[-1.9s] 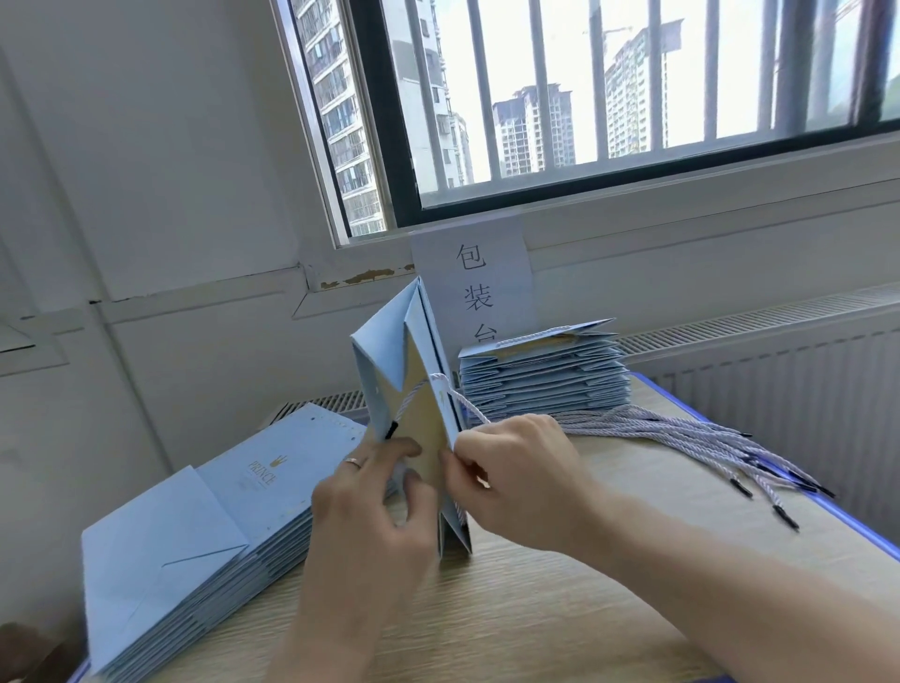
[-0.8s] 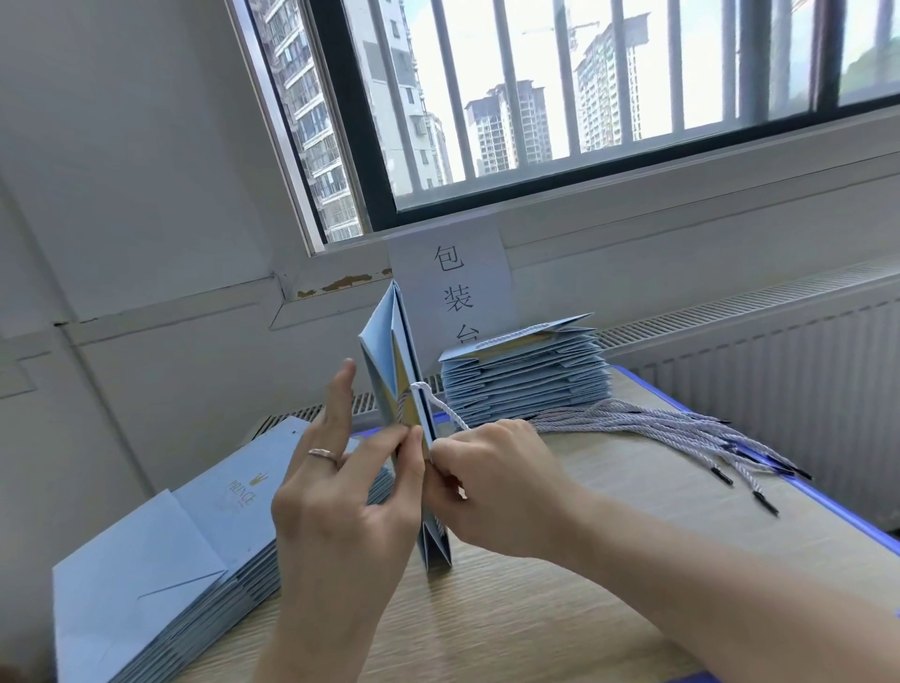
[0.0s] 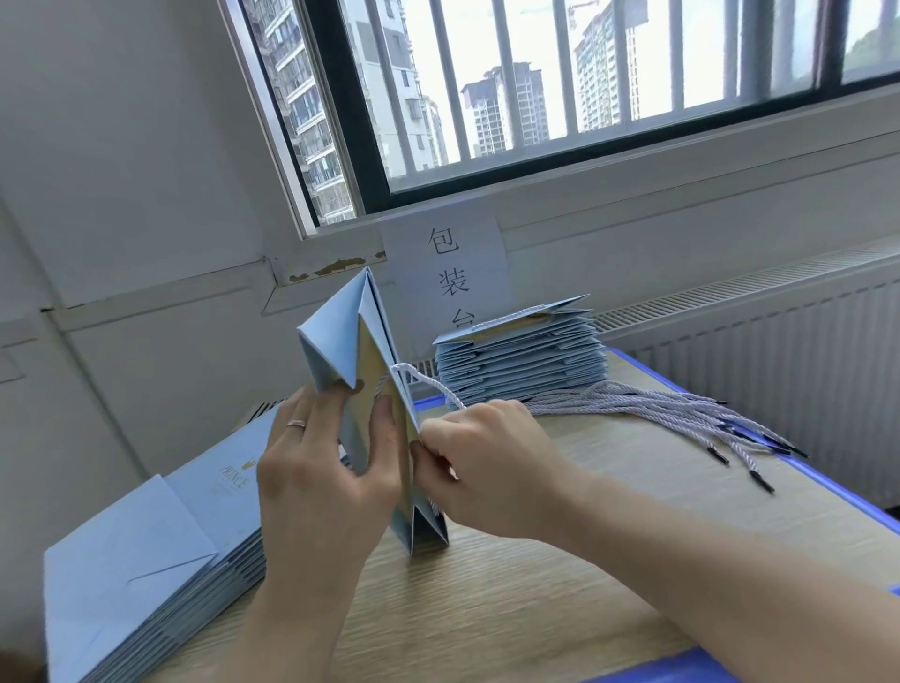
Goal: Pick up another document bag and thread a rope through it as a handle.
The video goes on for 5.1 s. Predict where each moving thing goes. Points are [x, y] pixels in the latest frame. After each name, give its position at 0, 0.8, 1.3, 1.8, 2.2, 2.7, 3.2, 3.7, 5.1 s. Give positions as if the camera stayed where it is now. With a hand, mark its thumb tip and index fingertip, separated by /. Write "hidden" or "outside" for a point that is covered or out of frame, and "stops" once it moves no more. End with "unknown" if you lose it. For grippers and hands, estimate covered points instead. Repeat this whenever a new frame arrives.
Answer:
white twisted rope with black tips: [429, 380] [417, 380] [407, 392] [404, 410] [398, 413] [396, 409] [399, 414] [401, 410] [395, 423]
left hand: [375, 401]/[359, 397] [375, 421]/[387, 423] [378, 423]/[382, 419] [392, 432]/[400, 436] [392, 443]/[401, 461] [394, 446]/[402, 456] [386, 444]/[399, 438] [395, 431]/[409, 427] [390, 445]/[393, 474]
right hand: [427, 442]/[459, 468] [409, 442]/[454, 472] [413, 462]/[472, 487] [423, 512]/[472, 519] [419, 499]/[476, 510] [423, 499]/[478, 507] [423, 498]/[479, 506] [425, 501]/[478, 505] [424, 506]/[478, 500]

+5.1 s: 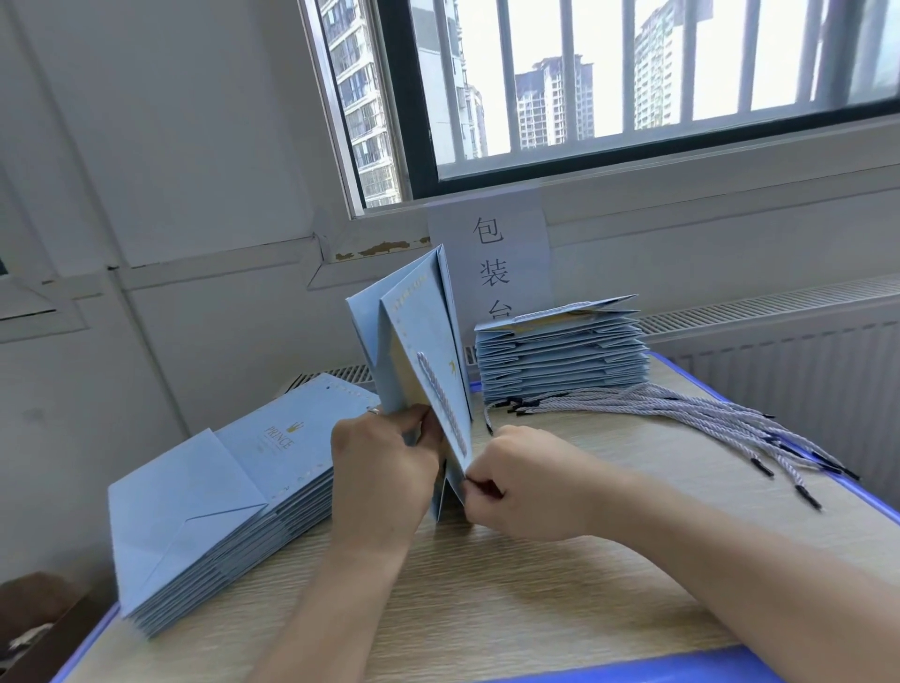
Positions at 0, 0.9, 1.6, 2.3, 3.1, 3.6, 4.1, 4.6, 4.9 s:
light blue paper bag: [419, 377] [458, 331] [470, 312] [450, 395] [407, 411] [393, 409] stops
white twisted rope with black tips: [440, 401] [467, 330] [477, 382] hidden hidden hidden hidden hidden hidden
white twisted rope with black tips: hidden hidden hidden hidden [671, 418] [649, 408] [575, 419] [565, 413] [502, 436]
left hand: [432, 423]/[436, 449] [425, 315]/[417, 347] [467, 143]/[474, 247] [431, 423]/[462, 441] [378, 441]/[406, 416] [366, 420]/[386, 381] [378, 432]/[394, 378] [411, 425]/[409, 386] [395, 416]/[404, 391]
right hand: [462, 483]/[515, 483] [794, 10]/[726, 159] [525, 331]/[624, 383] [448, 573]/[497, 557] [549, 404]/[539, 407] [525, 354]/[526, 370] [432, 395]/[469, 441] [425, 378]/[445, 426] [422, 440]/[466, 452]

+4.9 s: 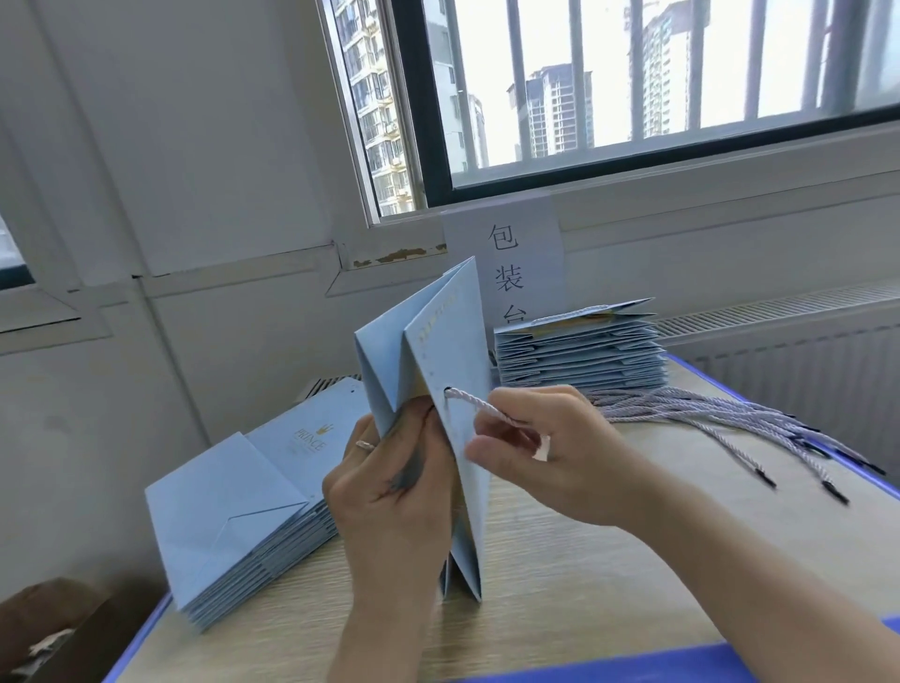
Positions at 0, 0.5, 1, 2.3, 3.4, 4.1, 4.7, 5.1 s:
light blue paper bag: [439, 408] [447, 403] [437, 406] [465, 404] [476, 401] [475, 389] [459, 383] [451, 384]
white twisted rope with black tips: [541, 434] [566, 410] [520, 412] [524, 442] [536, 422] [514, 393] [510, 400] [511, 401]
left hand: [446, 414]/[451, 391] [446, 441]/[458, 430] [465, 503]/[477, 522] [502, 524]/[495, 520] [514, 535]/[508, 529] [470, 470]/[479, 474] [456, 402]/[457, 396] [473, 435]/[472, 429]
right hand: [466, 438]/[505, 450] [536, 381]/[550, 471] [532, 478]/[567, 464] [500, 495]/[505, 484] [476, 473]/[502, 349] [493, 433]/[524, 457] [495, 427]/[528, 467] [495, 427]/[529, 469]

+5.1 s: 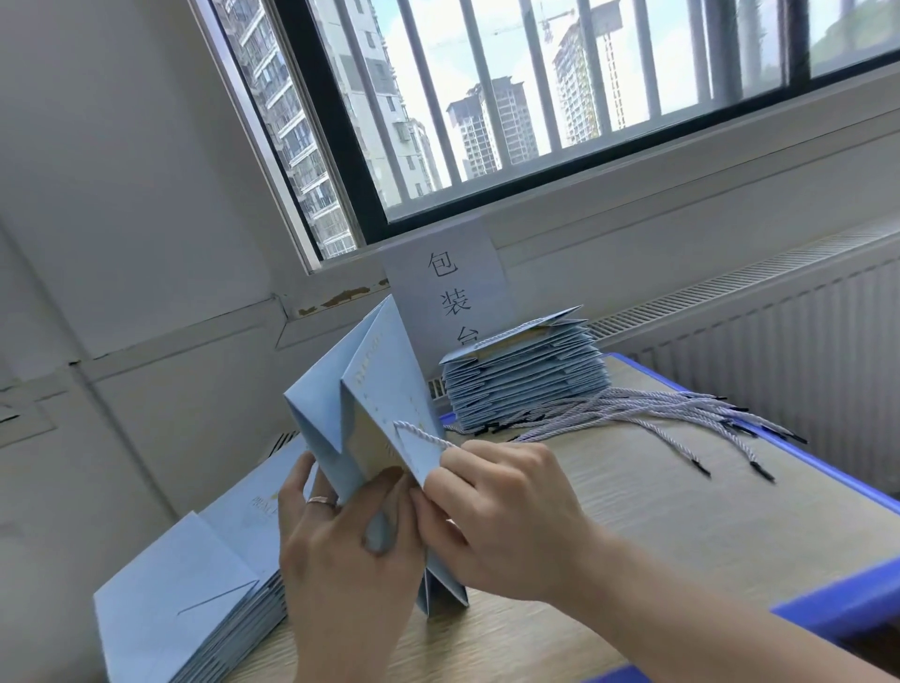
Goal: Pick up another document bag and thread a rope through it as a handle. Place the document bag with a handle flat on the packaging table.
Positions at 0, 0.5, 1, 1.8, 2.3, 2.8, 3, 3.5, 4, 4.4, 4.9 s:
light blue paper bag: [377, 437] [373, 439] [374, 439] [380, 439] [374, 444] [376, 440] [375, 441] [389, 441] [379, 441] [290, 410] [404, 333]
white twisted rope with black tips: [439, 442] [430, 445] [412, 470] [414, 469] [408, 472] [408, 470] [407, 471] [419, 465] [389, 479] [300, 463] [423, 344]
left hand: [405, 484]/[410, 474] [384, 460]/[389, 456] [407, 489]/[423, 484] [414, 488]/[417, 470] [405, 495]/[421, 509] [417, 516]/[419, 525] [416, 512]/[421, 510] [419, 516]/[423, 523] [318, 370]/[316, 403] [120, 456]/[175, 472] [325, 364]/[348, 371]
right hand: [424, 472]/[462, 509] [424, 480]/[458, 511] [446, 544]/[484, 552] [448, 542]/[495, 548] [447, 544]/[492, 550] [445, 540]/[488, 549] [443, 541]/[488, 550] [444, 544]/[492, 548] [423, 559]/[472, 569] [418, 462]/[432, 475] [517, 319]/[504, 316]

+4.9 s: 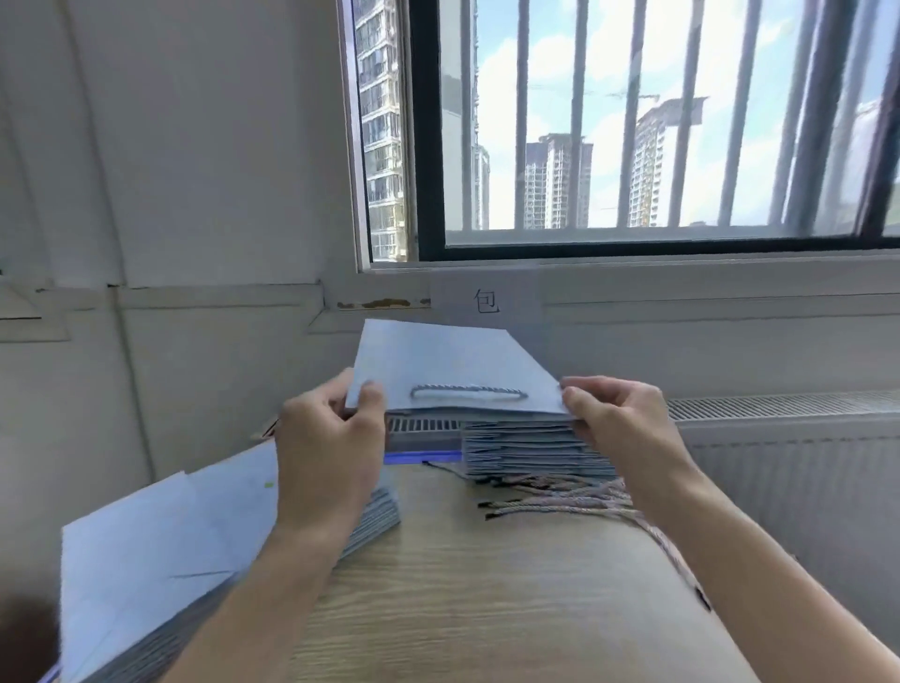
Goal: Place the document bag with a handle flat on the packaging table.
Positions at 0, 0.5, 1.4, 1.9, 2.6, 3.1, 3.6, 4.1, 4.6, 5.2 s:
light blue paper bag: [453, 372] [532, 386] [528, 397] [527, 405] stops
white twisted rope with black tips: [468, 389] [535, 387] [533, 413] [535, 424] [537, 430] [537, 423] [536, 420] [535, 417] [530, 416] [532, 426]
left hand: [372, 381]/[392, 394] [476, 383]/[469, 408] [498, 401]/[473, 403] [520, 416]/[491, 416] [470, 424]/[481, 447] [472, 419]/[465, 405] [489, 411]/[469, 405] [487, 408]/[476, 406] [498, 406]/[484, 417] [487, 417]/[484, 434]
right hand: [562, 391]/[550, 384] [613, 391]/[609, 396] [574, 405]/[590, 433] [556, 418]/[584, 440] [582, 424]/[579, 431] [593, 419]/[596, 409] [577, 415]/[582, 436] [572, 409]/[595, 397] [561, 409]/[591, 400] [573, 421]/[591, 423]

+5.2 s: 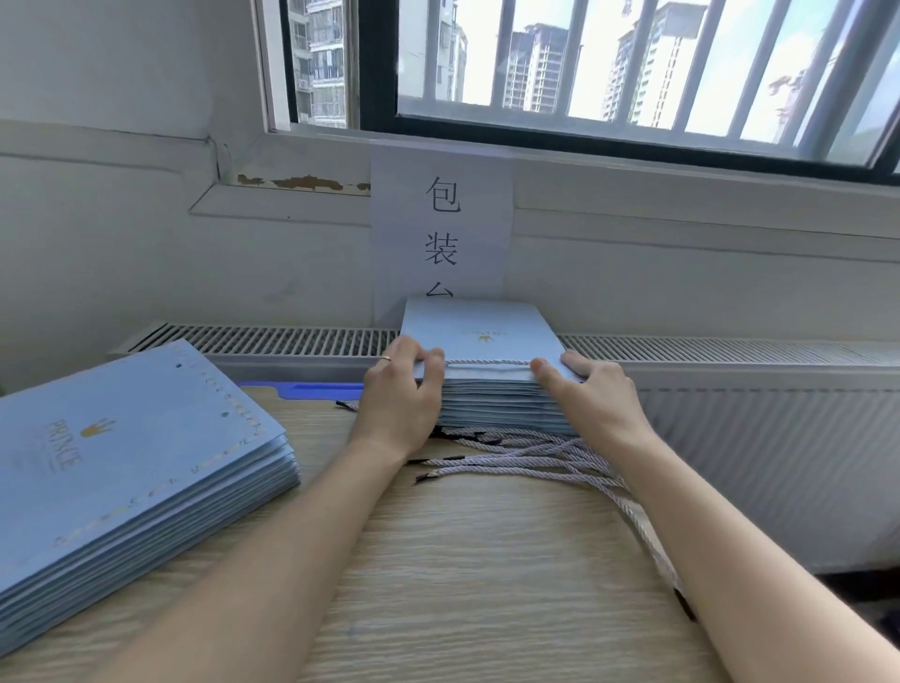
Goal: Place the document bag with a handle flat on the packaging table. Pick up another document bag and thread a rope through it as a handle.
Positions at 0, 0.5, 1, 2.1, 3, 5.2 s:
light blue paper bag: [482, 338] [483, 342] [483, 319] [498, 324] stops
white twisted rope with black tips: [488, 362] [493, 370] [491, 327] [501, 315] stops
light blue paper bag: [67, 448] [67, 448] [67, 448] [67, 448] [34, 389] [350, 416]
white twisted rope with black tips: hidden hidden hidden [576, 471] [622, 475] [450, 542]
left hand: [431, 348]/[427, 368] [408, 366]/[425, 367] [398, 307]/[393, 298] [402, 442]/[413, 438] [192, 381]/[231, 381] [346, 443]/[222, 232]
right hand: [541, 360]/[560, 362] [568, 368]/[558, 359] [582, 329]/[565, 330] [478, 425]/[476, 440] [523, 380]/[503, 400] [387, 514]/[415, 560]

